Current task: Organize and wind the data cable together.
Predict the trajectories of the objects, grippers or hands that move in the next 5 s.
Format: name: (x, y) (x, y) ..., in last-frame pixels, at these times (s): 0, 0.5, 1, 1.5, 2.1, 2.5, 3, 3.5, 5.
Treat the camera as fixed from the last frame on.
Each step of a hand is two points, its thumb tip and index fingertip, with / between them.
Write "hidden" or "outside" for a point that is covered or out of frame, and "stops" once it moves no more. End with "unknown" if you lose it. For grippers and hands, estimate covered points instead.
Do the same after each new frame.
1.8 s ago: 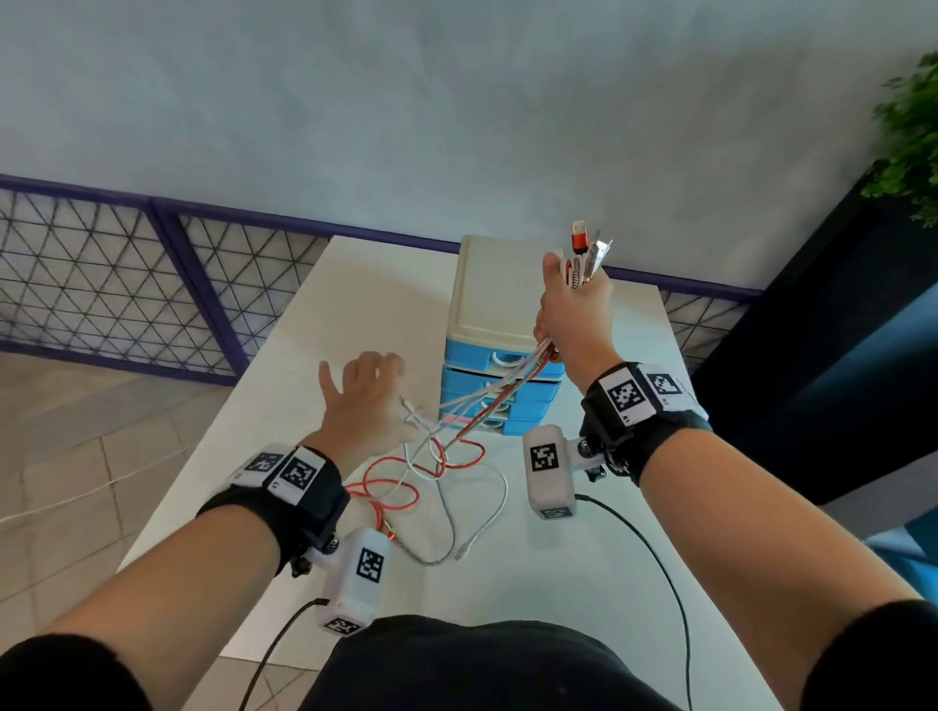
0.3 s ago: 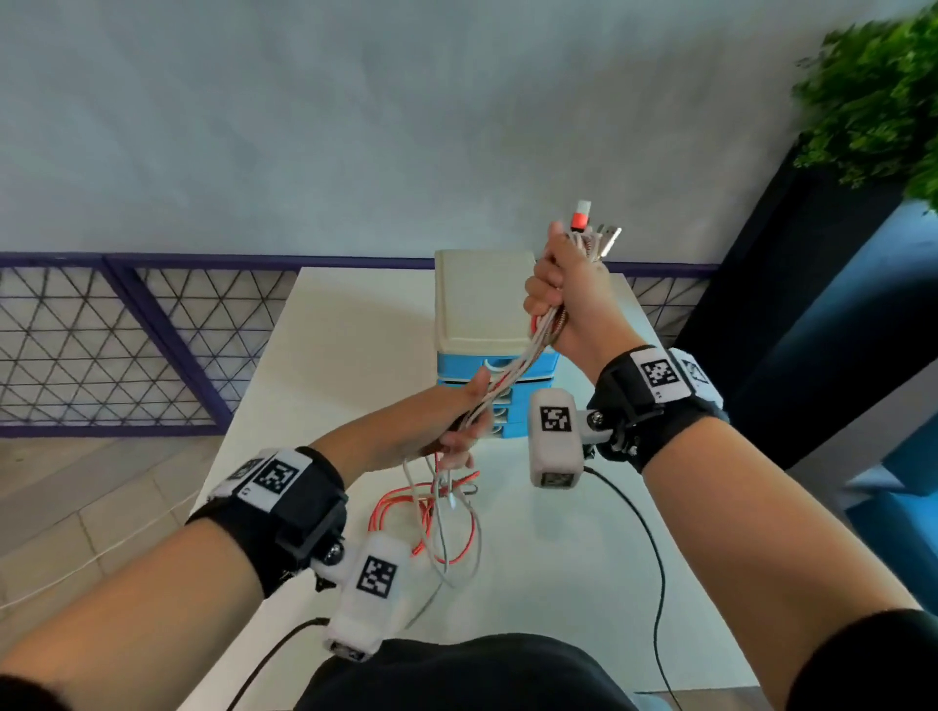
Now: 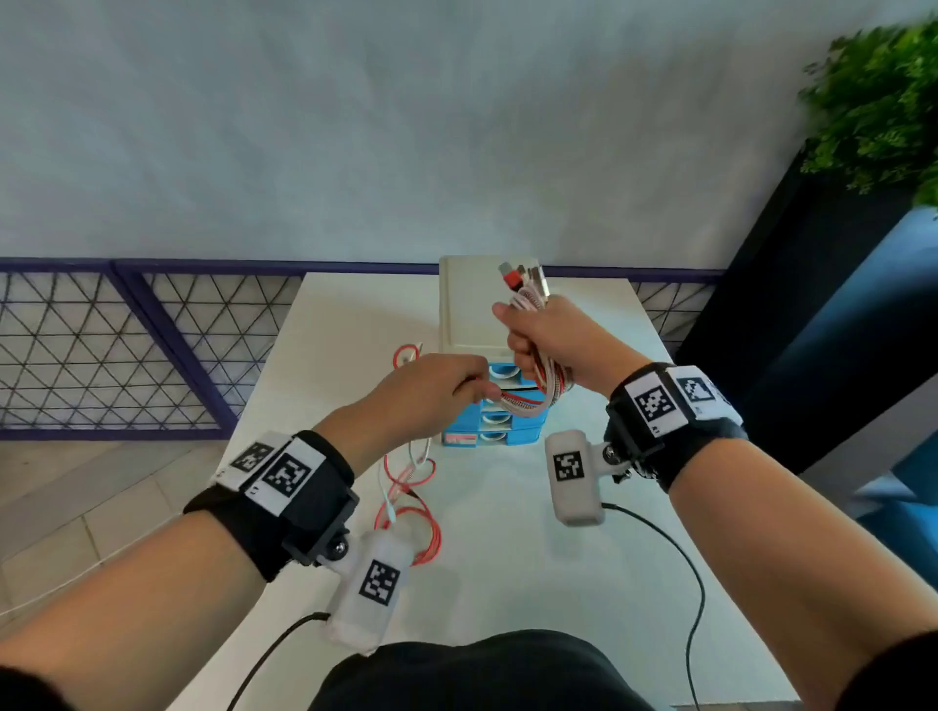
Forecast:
bundle of red and white data cables: (531, 388) (518, 389) (519, 386) (552, 364) (554, 338) (546, 328) (563, 317) stops
left hand: (494, 383)/(475, 398) (517, 402)/(477, 337) (472, 394)/(460, 375) (429, 408)/(419, 415) (446, 430)/(432, 442) (429, 441)/(416, 457) (409, 463)/(414, 443) (411, 406)/(400, 430) (453, 366)/(446, 383)
right hand: (492, 307)/(513, 324) (475, 345)/(466, 390) (470, 372)/(486, 382) (510, 366)/(506, 384) (521, 334)/(513, 351) (512, 320)/(513, 333) (530, 306)/(520, 326) (523, 317)/(512, 335) (527, 293)/(520, 310)

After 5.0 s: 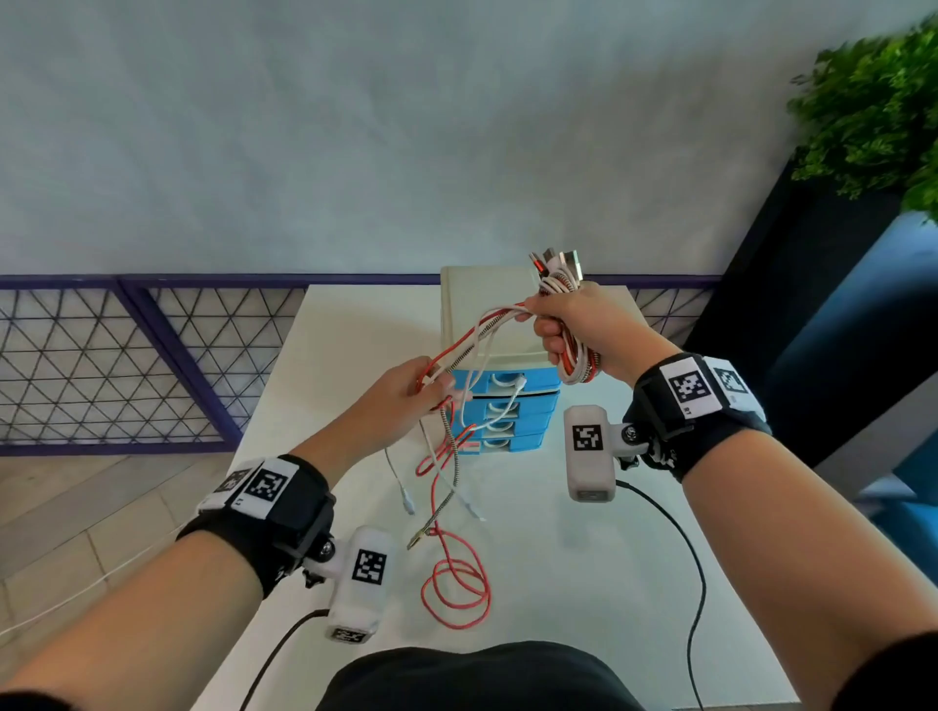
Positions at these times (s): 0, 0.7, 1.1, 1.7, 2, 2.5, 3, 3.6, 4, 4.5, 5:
bundle of red and white data cables: (560, 323) (573, 334) (570, 336) (553, 336) (544, 338) (541, 332) (541, 333) (552, 324) (544, 321) (531, 332) (542, 329)
left hand: (457, 374)/(450, 391) (422, 377)/(437, 382) (403, 351)/(421, 380) (432, 417)/(430, 461) (466, 455)/(449, 456) (436, 459)/(404, 470) (432, 471)/(414, 463) (391, 472)/(391, 483) (390, 476)/(397, 476) (374, 476)/(379, 480) (382, 462)/(372, 467)
right hand: (527, 302)/(522, 319) (540, 315)/(534, 330) (540, 321)/(539, 336) (522, 329)/(530, 339) (513, 336)/(518, 344) (511, 329)/(515, 339) (508, 329)/(515, 341) (516, 321)/(523, 333) (509, 319)/(513, 328) (492, 333)/(501, 344) (508, 327)/(516, 338)

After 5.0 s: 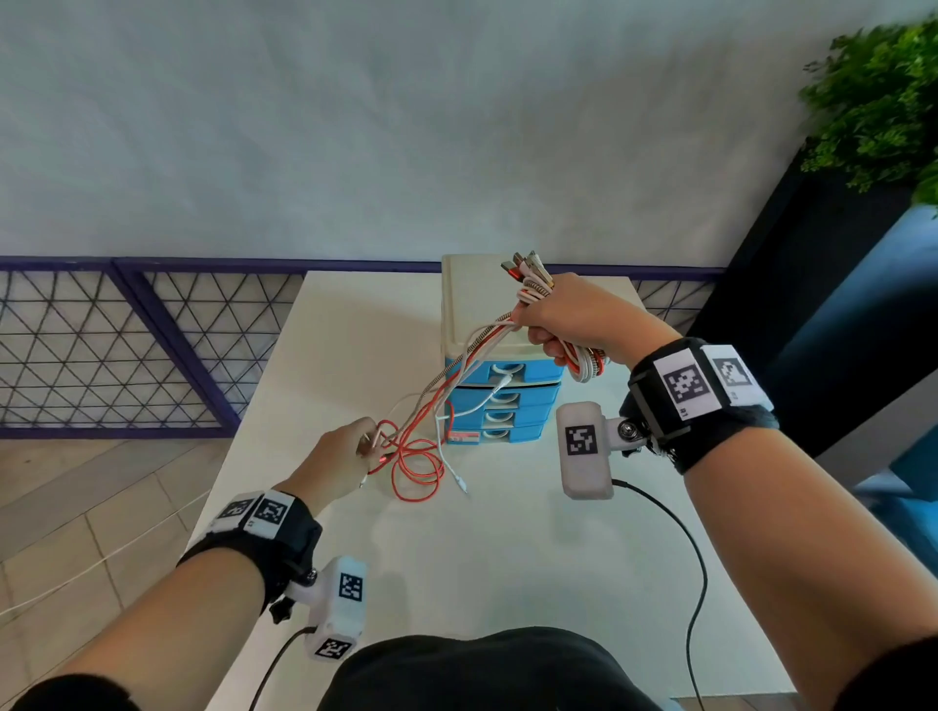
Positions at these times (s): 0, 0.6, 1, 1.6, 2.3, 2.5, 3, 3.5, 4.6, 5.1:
bundle of red and white data cables: (545, 320) (539, 344) (550, 333) (555, 320) (571, 297) (555, 315) (536, 343) (535, 356) (534, 350) (520, 364)
left hand: (380, 451)/(371, 456) (375, 411)/(378, 425) (369, 465)/(372, 474) (422, 447)/(429, 432) (386, 504)/(369, 513) (376, 449)/(394, 455) (489, 311)/(480, 365) (477, 361)/(490, 381) (499, 353)/(501, 385) (508, 362)/(502, 357)
right hand: (511, 317)/(518, 329) (509, 345)/(518, 352) (516, 334)/(526, 344) (518, 321)/(522, 334) (539, 274)/(541, 284) (517, 303)/(526, 312) (487, 330)/(504, 338) (492, 360)/(510, 375) (500, 300)/(512, 337) (458, 330)/(485, 356)

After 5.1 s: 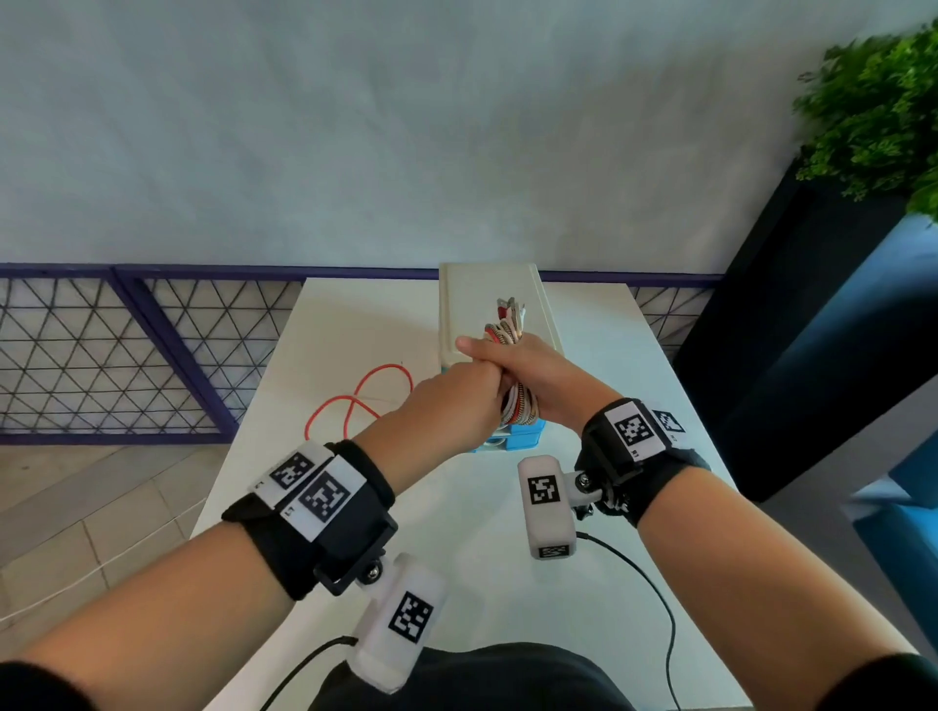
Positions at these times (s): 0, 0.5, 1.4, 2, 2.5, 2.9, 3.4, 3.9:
bundle of red and white data cables: (514, 374) (531, 357) (543, 358) (517, 381) (511, 406) (527, 392) (521, 381) (537, 371)
left hand: (503, 372)/(498, 367) (530, 420)/(518, 459) (491, 409)/(489, 455) (478, 372)/(479, 380) (480, 392)/(454, 404) (459, 372)/(463, 397) (510, 355)/(512, 362) (465, 351)/(457, 386)
right hand: (453, 341)/(480, 366) (506, 298)/(506, 320) (526, 293)/(546, 312) (478, 349)/(481, 369) (467, 391)/(469, 400) (484, 368)/(493, 385) (502, 320)/(480, 351) (519, 323)/(508, 341)

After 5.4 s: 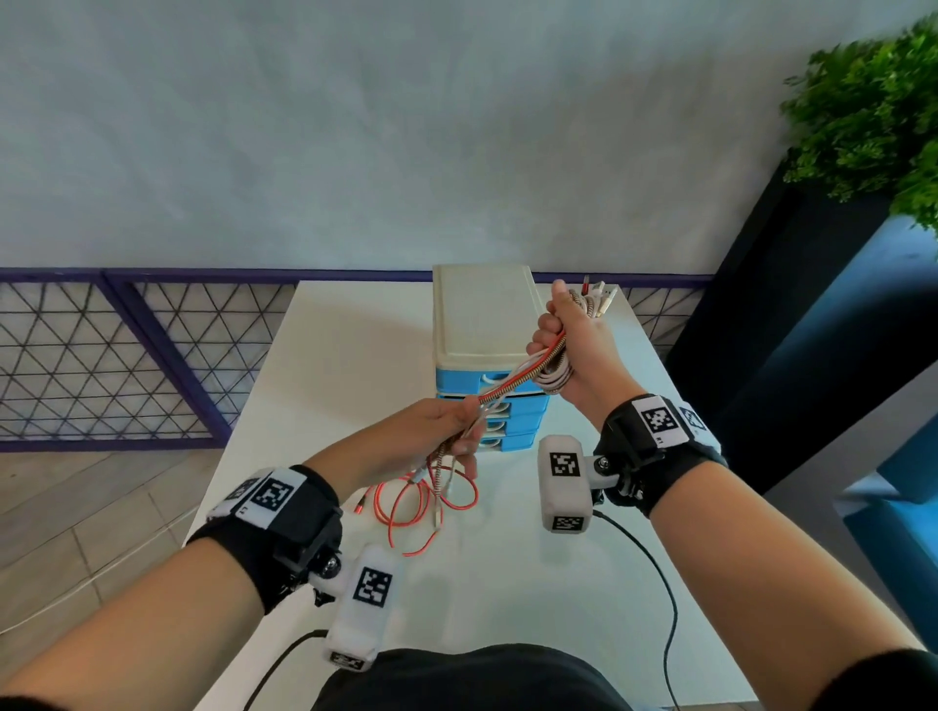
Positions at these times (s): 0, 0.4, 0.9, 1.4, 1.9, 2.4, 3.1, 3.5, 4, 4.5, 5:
bundle of red and white data cables: (551, 356) (557, 357) (507, 379) (503, 410) (522, 386) (507, 393) (555, 349) (526, 377) (519, 397) (501, 398) (522, 383)
left hand: (483, 400)/(476, 446) (460, 405)/(463, 441) (482, 377)/(479, 357) (495, 417)/(498, 337) (445, 344)/(475, 369) (500, 363)/(514, 368) (486, 421)/(483, 452) (478, 385)/(474, 392) (481, 369)/(440, 402) (492, 374)/(502, 383) (496, 402)/(488, 436)
right hand: (555, 282)/(557, 310) (543, 289)/(551, 314) (478, 323)/(466, 367) (458, 398)/(459, 410) (501, 357)/(501, 362) (495, 327)/(481, 372) (539, 309)/(545, 318) (492, 349)/(488, 357) (478, 372)/(486, 388) (477, 330)/(469, 387) (501, 358)/(504, 363)

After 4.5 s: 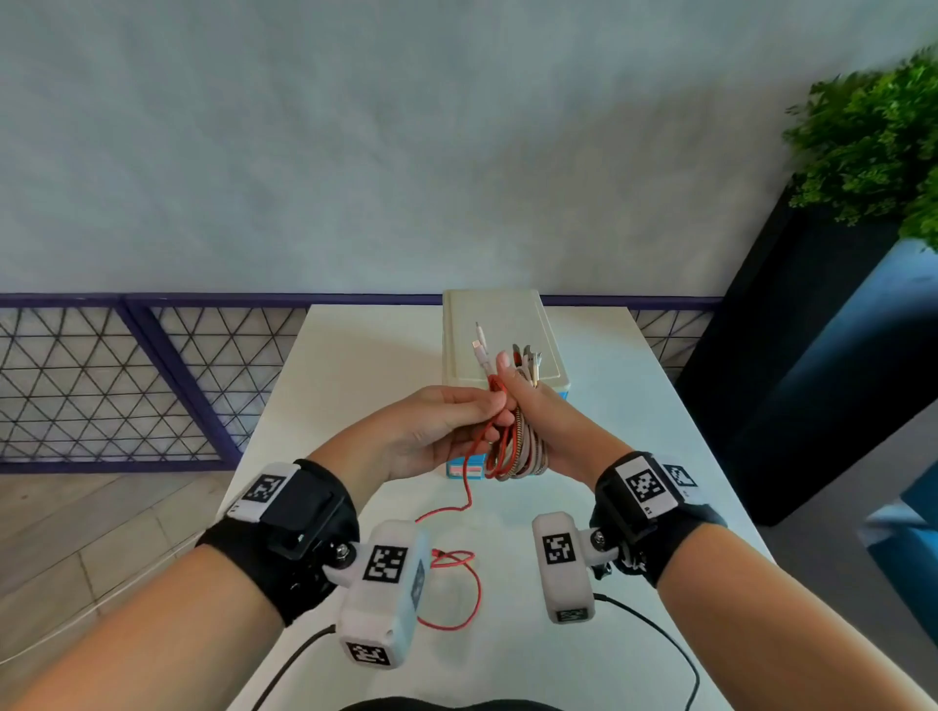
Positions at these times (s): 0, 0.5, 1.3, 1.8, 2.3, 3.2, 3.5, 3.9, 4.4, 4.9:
bundle of red and white data cables: (513, 425) (534, 409) (516, 435) (536, 421) (548, 399) (520, 414) (536, 409) (537, 413) (576, 377) (533, 428)
left hand: (504, 401)/(514, 410) (509, 430)/(501, 465) (479, 392)/(477, 413) (516, 388)/(529, 401) (535, 403)/(529, 431) (470, 369)/(463, 400) (481, 380)/(490, 394) (551, 415)/(555, 437) (481, 468)/(474, 489) (490, 386)/(483, 413)
right hand: (489, 357)/(480, 413) (512, 384)/(515, 389) (478, 411)/(475, 424) (504, 359)/(514, 401) (520, 379)/(531, 381) (487, 389)/(494, 401) (503, 358)/(511, 385) (496, 394)/(515, 399) (549, 351)/(551, 352) (496, 406)/(495, 407)

